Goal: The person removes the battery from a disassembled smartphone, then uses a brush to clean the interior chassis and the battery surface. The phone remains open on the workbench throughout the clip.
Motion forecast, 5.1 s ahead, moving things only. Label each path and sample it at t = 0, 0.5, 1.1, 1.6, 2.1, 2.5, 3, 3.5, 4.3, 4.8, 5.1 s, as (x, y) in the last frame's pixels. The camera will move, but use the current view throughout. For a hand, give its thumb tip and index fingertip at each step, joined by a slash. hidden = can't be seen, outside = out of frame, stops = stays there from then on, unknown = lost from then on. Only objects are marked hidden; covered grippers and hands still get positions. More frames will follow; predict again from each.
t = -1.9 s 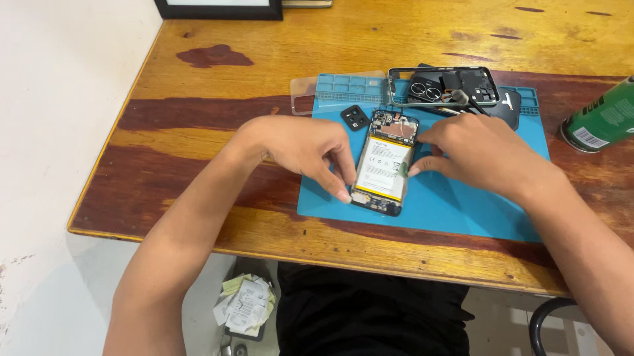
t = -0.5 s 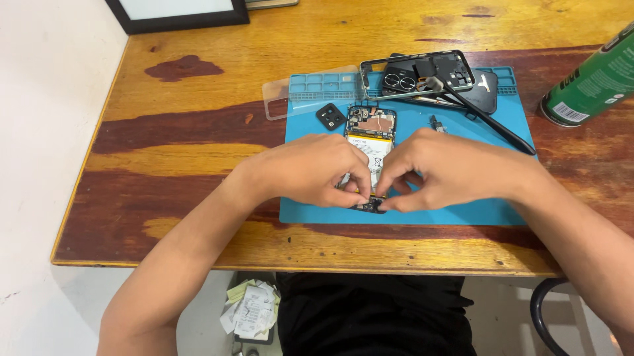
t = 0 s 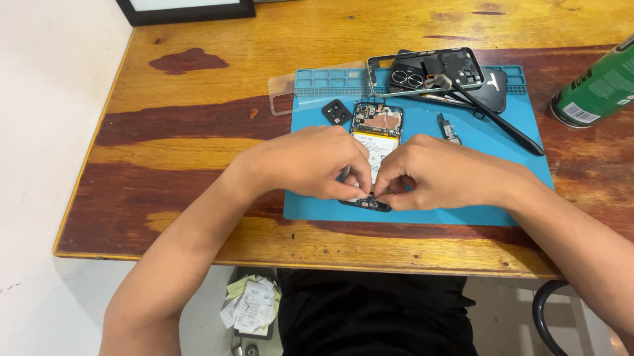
left hand: (358, 200)/(360, 195) (349, 196)/(353, 190) (350, 205)/(359, 196) (349, 205)/(358, 195) (349, 209)/(361, 192) (351, 215)/(363, 197) (353, 213)/(361, 200) (350, 212)/(355, 197) (352, 209)/(358, 195) (349, 209)/(344, 192) (348, 211)/(351, 192)
right hand: (384, 204)/(377, 198) (383, 205)/(369, 195) (381, 207)/(372, 197) (381, 208)/(377, 197) (392, 210)/(387, 203) (395, 214)/(388, 209) (394, 213)/(387, 208) (385, 218)/(368, 208) (384, 218)/(369, 204) (379, 229)/(368, 205) (380, 225)/(373, 206)

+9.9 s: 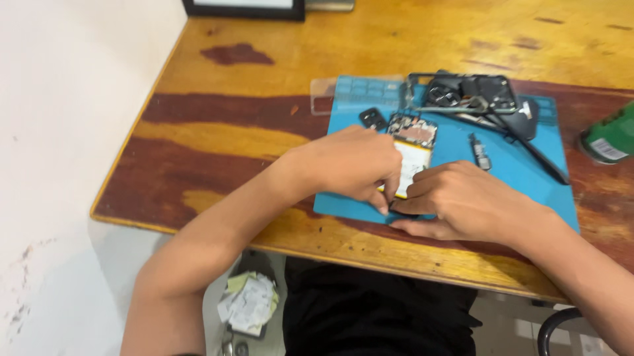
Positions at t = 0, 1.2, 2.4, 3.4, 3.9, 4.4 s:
left hand: (381, 212)/(389, 198) (385, 222)/(391, 210) (411, 221)/(410, 206) (413, 221)/(412, 208) (411, 220)/(410, 209) (408, 213)/(403, 204)
right hand: (401, 233)/(401, 212) (426, 214)/(429, 199) (438, 198)/(435, 184) (422, 180)/(459, 200) (426, 181)/(462, 200) (423, 197)/(471, 212)

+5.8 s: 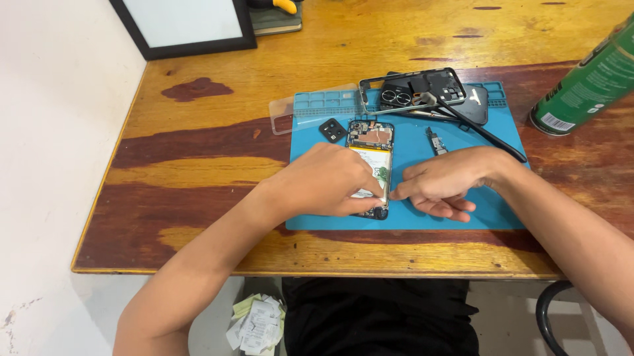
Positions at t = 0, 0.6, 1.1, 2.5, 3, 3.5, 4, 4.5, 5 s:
left hand: (374, 208)/(375, 200) (375, 206)/(377, 198) (373, 204)/(374, 198) (384, 214)/(384, 201) (382, 211)/(386, 194) (382, 211)/(384, 194) stops

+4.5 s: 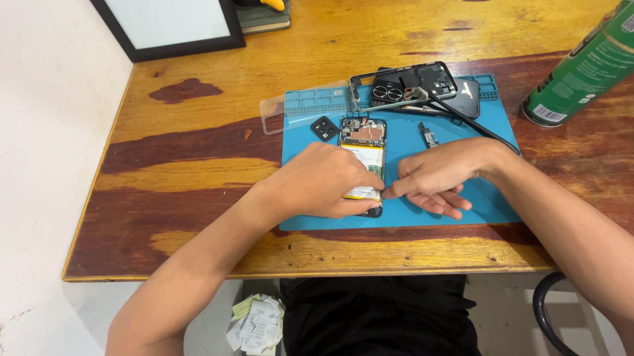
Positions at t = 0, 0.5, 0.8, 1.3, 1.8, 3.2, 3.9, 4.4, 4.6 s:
left hand: (374, 209)/(377, 192) (373, 215)/(374, 192) (369, 220)/(374, 191) (370, 219)/(373, 190) (370, 219)/(374, 192) (374, 224)/(369, 201) (375, 236)/(371, 208) stops

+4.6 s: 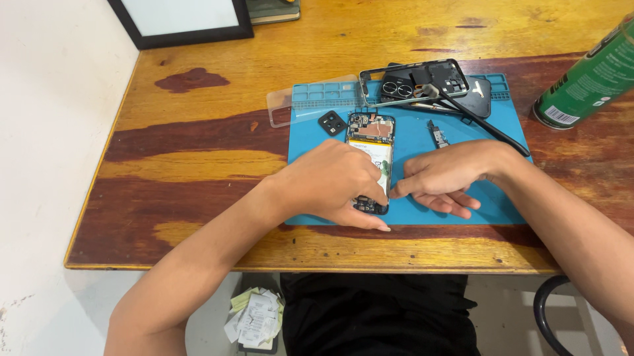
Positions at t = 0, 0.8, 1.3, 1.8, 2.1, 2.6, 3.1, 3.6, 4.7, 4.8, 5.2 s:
left hand: (381, 236)/(375, 208) (382, 233)/(373, 208) (378, 217)/(373, 206) (364, 207)/(363, 203) (369, 213)/(374, 206) (379, 220)/(388, 189) (383, 216)/(377, 192) (375, 229)/(374, 191) (371, 226)/(373, 190) (369, 225)/(372, 191) (375, 218)/(372, 192)
right hand: (396, 195)/(449, 207) (394, 199)/(444, 213) (396, 199)/(442, 214) (395, 206)/(451, 215) (402, 195)/(421, 200) (424, 201)/(401, 194) (419, 199)/(399, 186) (413, 201)/(399, 181) (418, 202)/(392, 193) stops

